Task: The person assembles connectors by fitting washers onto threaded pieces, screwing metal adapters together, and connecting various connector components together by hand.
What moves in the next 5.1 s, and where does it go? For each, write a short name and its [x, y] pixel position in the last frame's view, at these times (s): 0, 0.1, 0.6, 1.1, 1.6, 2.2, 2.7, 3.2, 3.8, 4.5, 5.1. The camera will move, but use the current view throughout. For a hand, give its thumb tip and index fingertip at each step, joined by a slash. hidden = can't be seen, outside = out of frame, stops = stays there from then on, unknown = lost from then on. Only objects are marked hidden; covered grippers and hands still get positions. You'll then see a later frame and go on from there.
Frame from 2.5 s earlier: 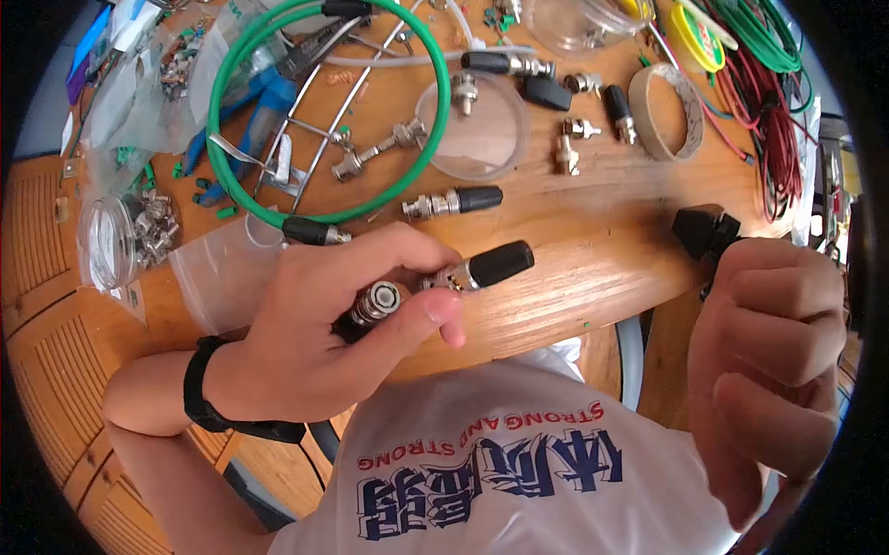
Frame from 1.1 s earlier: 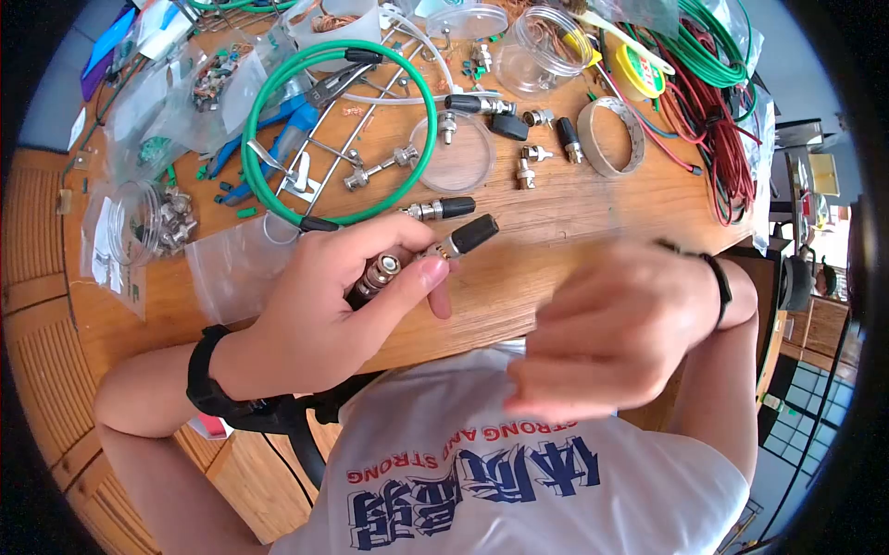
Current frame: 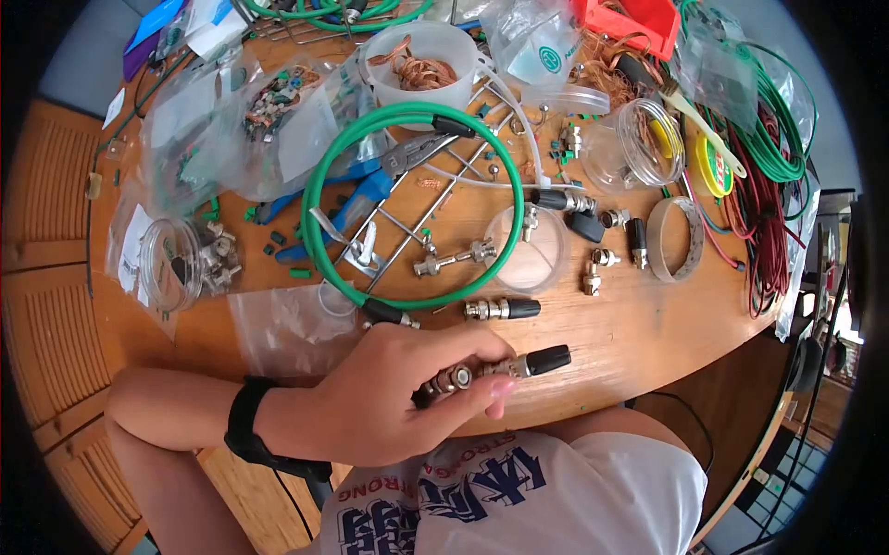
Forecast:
BNC plug assembly with white insert: [449, 382] [451, 383] [451, 382] [454, 382] [455, 382] [454, 385] [453, 383] [453, 381] [447, 367] [443, 368] [437, 399]
left hand: [500, 383]/[498, 377] [505, 385]/[503, 375] [504, 386]/[504, 375] [505, 388]/[505, 377] [512, 392]/[507, 375] [509, 389]/[507, 375] [507, 390]/[504, 376] [508, 390]/[506, 377] [495, 376]/[500, 371] [492, 383]/[489, 373] [490, 400]/[489, 377]
right hand: [449, 354]/[443, 350] [451, 350]/[445, 346] [459, 343]/[451, 338] [451, 335]/[442, 329] [459, 334]/[448, 326] [468, 335]/[457, 326] [481, 338]/[469, 329] [477, 335]/[463, 324] [510, 409]/[496, 396] [577, 394]/[590, 346] [542, 379]/[551, 336]

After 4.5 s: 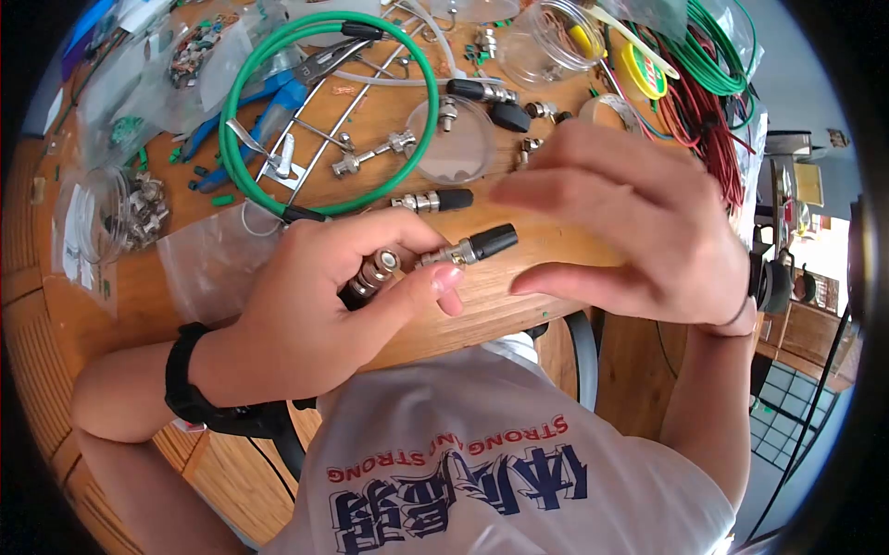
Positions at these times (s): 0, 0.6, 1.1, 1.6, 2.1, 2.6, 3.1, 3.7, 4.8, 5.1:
BNC plug with black boot: [483, 244] [476, 263] [474, 264] [479, 254] [497, 252] [495, 245] [502, 264] [479, 252] stops
threaded silver BNC socket adapter: [438, 258] [440, 280] [434, 284] [427, 275] [435, 267] [435, 263] [435, 266] [434, 266] [433, 274] [434, 274]
BNC plug assembly with white insert: [375, 272] [373, 304] [376, 301] [369, 290] [371, 289] [368, 282] [367, 282] [368, 283] stops
left hand: [432, 281]/[426, 272] [432, 299]/[426, 274] [430, 305]/[413, 287] [414, 284]/[415, 272] [415, 274]/[431, 258] [422, 273]/[432, 252] [424, 276]/[433, 255] [416, 277]/[426, 253] [425, 287]/[409, 270] [428, 285]/[411, 273]
right hand: [527, 270]/[527, 206] [486, 270]/[485, 216] [487, 269]/[487, 228] [483, 270]/[484, 216] [482, 252]/[481, 209] [500, 249]/[481, 212] [489, 238]/[488, 220] [484, 247]/[489, 214] [487, 251]/[490, 217] [489, 261]/[489, 221]

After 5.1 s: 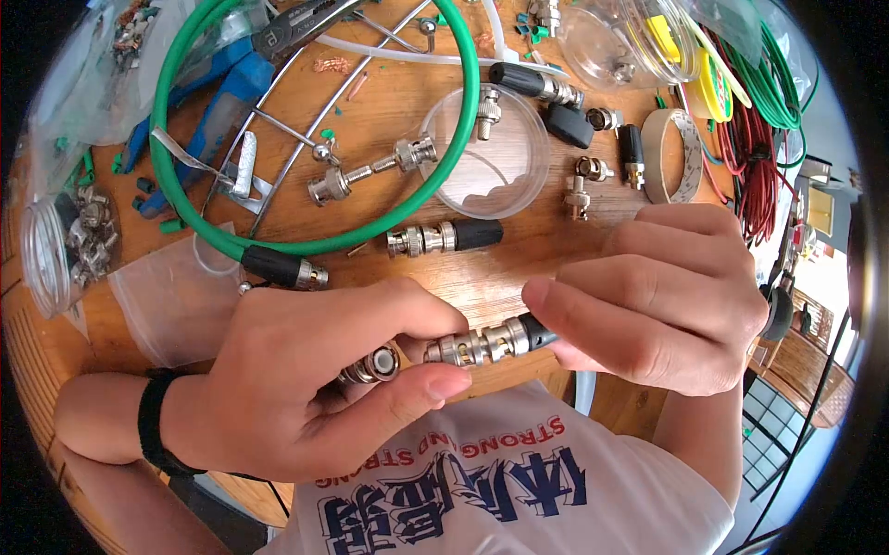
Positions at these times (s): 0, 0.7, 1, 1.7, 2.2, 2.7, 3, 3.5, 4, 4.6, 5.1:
BNC plug with black boot: [521, 334] [519, 337] [516, 339] [511, 340] [521, 337] [504, 361] [507, 354] [492, 367] [485, 365] [496, 330] [503, 334]
threaded silver BNC socket adapter: [456, 350] [453, 348] [449, 347] [451, 351] [453, 352] [441, 358] [436, 353] [423, 365] [422, 363] [447, 336] [450, 337]
BNC plug assembly with white insert: [372, 365] [374, 364] [372, 363] [376, 366] [372, 362] [377, 365] [372, 361] [354, 372] [354, 372] [358, 359] [359, 354]
left hand: [450, 374]/[425, 337] [453, 375]/[433, 338] [455, 375]/[436, 335] [458, 379]/[434, 340] [457, 391]/[428, 341] [460, 397]/[456, 342] [460, 391]/[443, 345] [448, 391]/[461, 343] [441, 377]/[434, 345] [450, 354]/[450, 335] [447, 355]/[449, 336]
right hand: [530, 344]/[541, 296] [533, 340]/[536, 305] [532, 337]/[534, 303] [529, 333]/[529, 305] [517, 359]/[531, 293] [531, 405]/[538, 339] [568, 475]/[584, 354] [644, 296]/[649, 261] [733, 366]/[711, 392] [536, 506]/[576, 473] [528, 320]/[517, 307]

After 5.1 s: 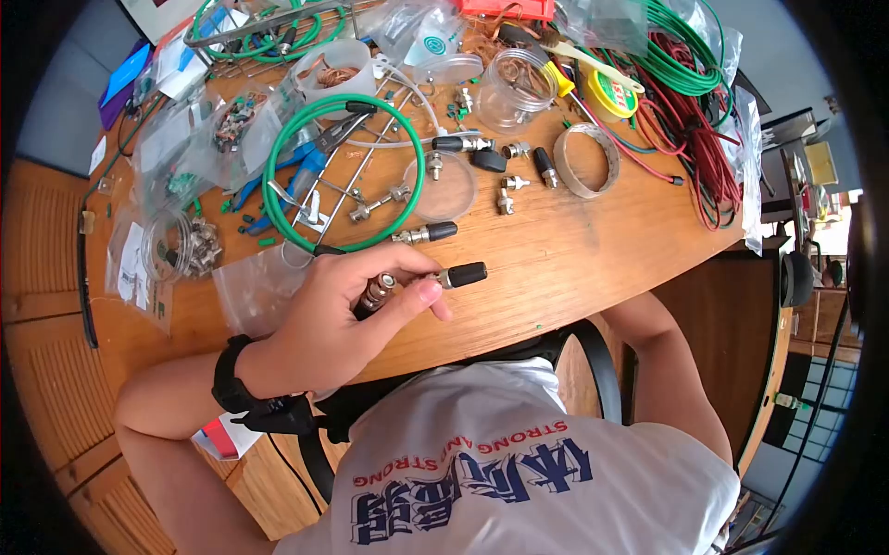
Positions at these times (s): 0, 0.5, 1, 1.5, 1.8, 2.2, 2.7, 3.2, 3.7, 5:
BNC plug with black boot: [460, 276] [459, 279] [460, 280] [459, 276] [456, 275] [457, 275] [458, 279] [455, 283] [447, 305] [400, 301]
small straight silver BNC plug: [435, 165] [435, 165] [435, 165] [435, 165] [424, 165] [468, 189] hidden hidden hidden [460, 258]
left hand: [426, 288]/[430, 284] [425, 291]/[430, 284] [423, 294]/[428, 284] [418, 290]/[423, 289] [416, 292]/[420, 286] [413, 293]/[419, 276] [418, 303]/[417, 280] [427, 321]/[418, 282] [431, 315]/[433, 281] [425, 303]/[423, 272]
right hand: [527, 324]/[516, 317] [546, 299]/[529, 285] [535, 332]/[511, 309] [509, 175]/[484, 158] [476, 175]/[449, 163] [479, 197]/[471, 173] [473, 271]/[470, 230] [478, 289]/[465, 251] [486, 301]/[469, 278] [472, 266]/[463, 242]

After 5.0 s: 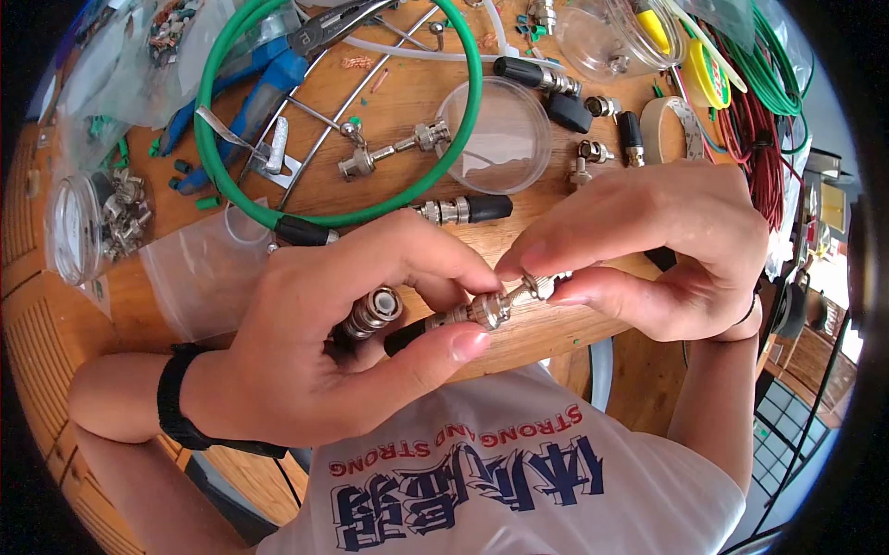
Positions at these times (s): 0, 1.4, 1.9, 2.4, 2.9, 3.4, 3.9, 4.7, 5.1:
BNC plug with black boot: [421, 332] [445, 313] [431, 335] [424, 338] stops
small straight silver BNC plug: [536, 287] [609, 209] [540, 301] [515, 311] [530, 305] [520, 311] [527, 307] [535, 299] [527, 299]
left hand: [460, 340]/[461, 287] [458, 334]/[438, 267] [452, 348]/[445, 307] [460, 344]/[448, 317] [457, 342]/[447, 314] [450, 345]/[437, 313] stops
right hand: [548, 298]/[546, 259] [642, 203]/[574, 195] [550, 323]/[551, 273] [540, 323]/[534, 295] [544, 314]/[543, 286] [538, 321]/[539, 290] [545, 310]/[542, 281] [556, 285]/[552, 266] [545, 289]/[546, 264]

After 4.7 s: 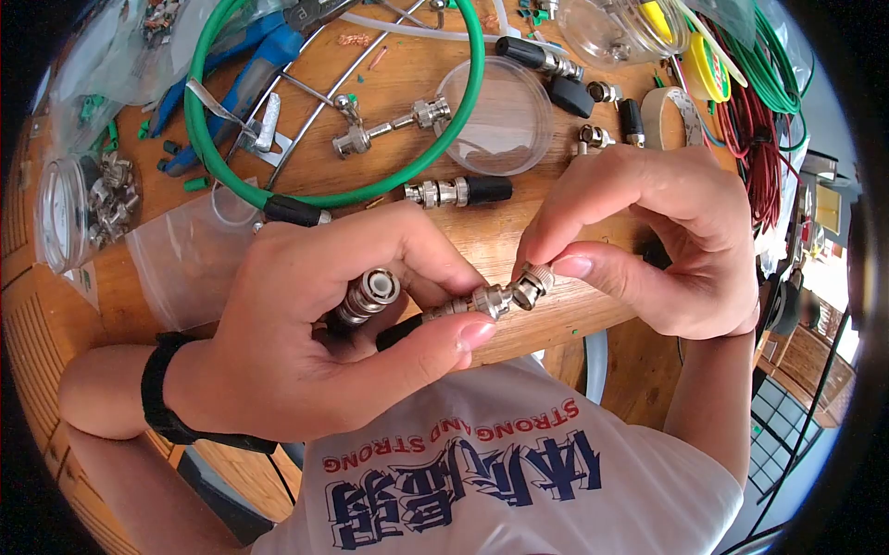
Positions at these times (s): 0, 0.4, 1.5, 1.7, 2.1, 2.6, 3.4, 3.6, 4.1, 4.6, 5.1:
threaded silver BNC socket adapter: [488, 301] [486, 304] [480, 303] [481, 301] [481, 300] [473, 301] [466, 296] [468, 291] stops
small straight silver BNC plug: [533, 284] [524, 284] [517, 289] [517, 288] [625, 74] [614, 80] [592, 66] stops
right-angle silver BNC connector: [604, 92] [604, 92] [604, 92] [604, 92] [604, 92] [604, 92] [635, 101] [618, 191] [527, 264] [520, 274] [513, 281]
black plastic knob cap: [569, 96] [569, 96] [569, 96] [569, 96] [569, 96] [569, 96] [559, 101] [581, 109] stops
left hand: [449, 331]/[433, 298] [445, 331]/[432, 301] [446, 331]/[433, 301] [445, 331]/[433, 301] [445, 324]/[435, 300] [434, 320]/[426, 300] [424, 314]/[414, 296] [427, 310]/[417, 289] [428, 311]/[427, 279] [417, 310]/[426, 286] [419, 310]/[425, 296]
right hand: [555, 271]/[550, 250] [543, 275]/[544, 249] [542, 277]/[545, 263] [544, 272]/[545, 260] [655, 79]/[649, 64] [653, 96]/[651, 73] [631, 122]/[638, 92] [594, 189]/[616, 145] [534, 275]/[551, 233] [528, 284]/[540, 243] [537, 295]/[532, 254]

